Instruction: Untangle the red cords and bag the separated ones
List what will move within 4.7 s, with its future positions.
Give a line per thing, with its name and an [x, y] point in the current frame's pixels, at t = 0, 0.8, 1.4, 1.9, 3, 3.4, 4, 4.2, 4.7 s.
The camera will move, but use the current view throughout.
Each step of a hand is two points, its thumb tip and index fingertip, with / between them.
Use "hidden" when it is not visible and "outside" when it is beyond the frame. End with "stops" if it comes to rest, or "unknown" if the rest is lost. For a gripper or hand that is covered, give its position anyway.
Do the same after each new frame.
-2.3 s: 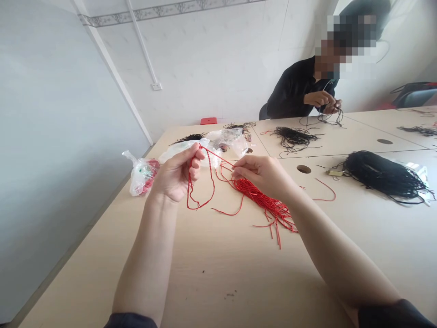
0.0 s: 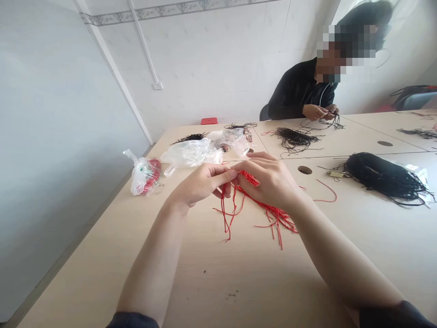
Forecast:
small bunch of red cords: [227, 199] [198, 162] [199, 162] [199, 167] [228, 177] [232, 186] [222, 182] [207, 172] [200, 175]
left hand: [239, 174]/[238, 187] [192, 143]/[202, 135] [189, 140]/[203, 136] [188, 140]/[203, 138] [237, 162]/[245, 157] [241, 163]/[249, 161] [219, 149]/[228, 151] [200, 144]/[208, 144] [203, 148]/[211, 150]
right hand: [241, 175]/[235, 177] [271, 173]/[265, 170] [246, 188]/[244, 190] [287, 140]/[285, 148] [241, 170]/[237, 167] [234, 173]/[228, 174] [233, 187]/[230, 189] [233, 195]/[231, 201] [233, 195]/[235, 200]

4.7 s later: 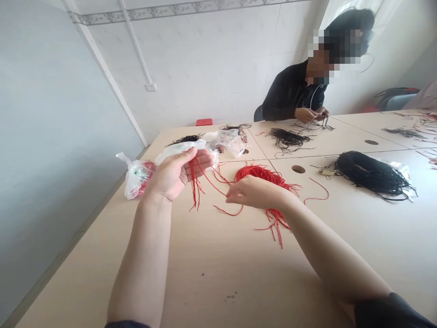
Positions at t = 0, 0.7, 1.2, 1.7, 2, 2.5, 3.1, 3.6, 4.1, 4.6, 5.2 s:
small bunch of red cords: [195, 178] [213, 191] [203, 184] [203, 182] [201, 180] [212, 183] [210, 185] [195, 177] [196, 176] [197, 177] [207, 179]
left hand: [198, 150]/[206, 152] [228, 168]/[236, 176] [211, 157]/[220, 164] [210, 155]/[221, 161] [205, 152]/[215, 155] [216, 153]/[234, 168] [223, 161]/[232, 171] [195, 145]/[206, 145] [196, 144]/[207, 146] [197, 146]/[208, 148] [220, 157]/[225, 158]
right hand: [229, 197]/[231, 201] [234, 170]/[231, 174] [242, 175]/[246, 183] [244, 186]/[245, 189] [240, 192]/[242, 194] [233, 180]/[227, 172] [232, 173]/[229, 179] [255, 170]/[253, 171] [240, 184]/[245, 180] [256, 166]/[257, 173] [256, 162]/[251, 168]

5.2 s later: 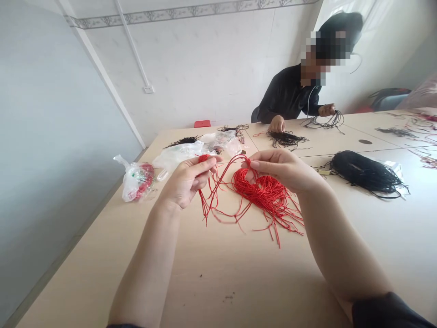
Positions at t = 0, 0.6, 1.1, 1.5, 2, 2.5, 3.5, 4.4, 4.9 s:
small bunch of red cords: [204, 182] [206, 182] [213, 189] [219, 191] [219, 191] [218, 187] [216, 193] [206, 180] [224, 183]
left hand: [217, 160]/[221, 161] [225, 164]/[219, 176] [233, 181]/[228, 189] [241, 189]/[243, 188] [235, 176]/[237, 180] [224, 163]/[236, 166] [230, 166]/[240, 171] [208, 154]/[216, 151] [222, 159]/[234, 159]
right hand: [251, 164]/[247, 171] [239, 178]/[238, 180] [239, 176]/[234, 176] [240, 172]/[237, 175] [237, 172]/[229, 168] [241, 164]/[233, 164] [238, 169]/[231, 170] [240, 186]/[249, 192] [226, 173]/[227, 184]

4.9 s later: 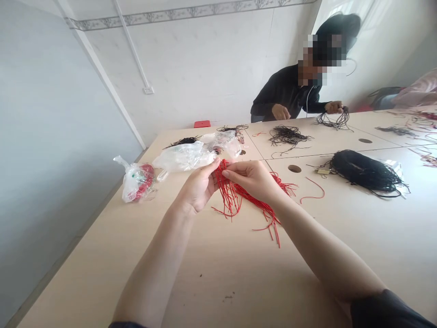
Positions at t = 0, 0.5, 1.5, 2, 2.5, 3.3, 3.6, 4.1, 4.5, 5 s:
small bunch of red cords: [223, 182] [217, 183] [189, 175] [191, 180] [203, 188] [206, 191] [208, 191] [213, 196] [213, 196] [190, 178]
left hand: [221, 159]/[233, 159] [222, 162]/[231, 158] [181, 151]/[188, 145] [191, 155]/[194, 158] [210, 168]/[211, 181] [223, 179]/[232, 182] [222, 188]/[235, 184] [231, 183]/[242, 187] [231, 177]/[238, 187] [181, 148]/[195, 135]
right hand: [225, 173]/[226, 184] [225, 178]/[221, 182] [223, 206]/[219, 208] [228, 187]/[227, 195] [224, 182]/[219, 177] [237, 167]/[231, 169] [243, 166]/[234, 168] [240, 168]/[230, 172] [231, 173]/[222, 170] [241, 180]/[234, 176]

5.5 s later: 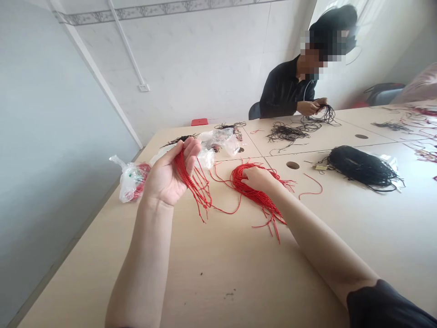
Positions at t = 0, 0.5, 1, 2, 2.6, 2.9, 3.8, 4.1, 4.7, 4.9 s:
small bunch of red cords: [188, 176] [187, 176] [188, 176] [217, 188] [218, 188] [219, 187] [214, 173] stops
left hand: [180, 148]/[191, 134] [181, 147]/[192, 133] [183, 148]/[194, 135] [228, 164]/[237, 170] [234, 176]/[238, 180] [234, 176]/[236, 176] [231, 165]/[230, 164] [232, 165]/[229, 164] [231, 169]/[226, 171] [228, 167]/[220, 177]
right hand: [246, 179]/[248, 183] [238, 189]/[239, 190] [246, 165]/[245, 167] [241, 172]/[239, 168] [241, 171]/[237, 169] [241, 169]/[236, 170] [234, 163]/[233, 167] [235, 164]/[236, 167] [235, 167]/[233, 170] [235, 167]/[232, 170]

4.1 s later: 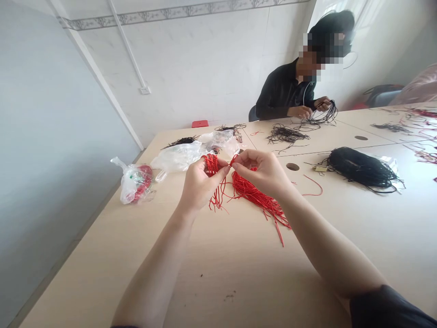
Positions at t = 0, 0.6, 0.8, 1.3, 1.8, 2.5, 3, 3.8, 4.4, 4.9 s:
small bunch of red cords: [213, 173] [214, 175] [215, 175] [214, 174] [202, 166] [210, 173] [215, 183] [214, 189] [183, 178] [173, 181]
left hand: [232, 167]/[229, 166] [230, 170]/[226, 173] [227, 168]/[219, 179] [225, 171]/[213, 181] [220, 162]/[220, 158] [230, 168]/[227, 172] [223, 163]/[233, 163] [229, 165]/[233, 175] [187, 148]/[194, 155] [163, 146]/[167, 140]
right hand: [234, 165]/[235, 169] [234, 169]/[233, 172] [234, 169]/[232, 172] [239, 171]/[236, 174] [242, 161]/[241, 165] [234, 165]/[232, 169] [243, 158]/[243, 169] [234, 169]/[226, 167] [235, 178]/[238, 186] [234, 166]/[226, 169]

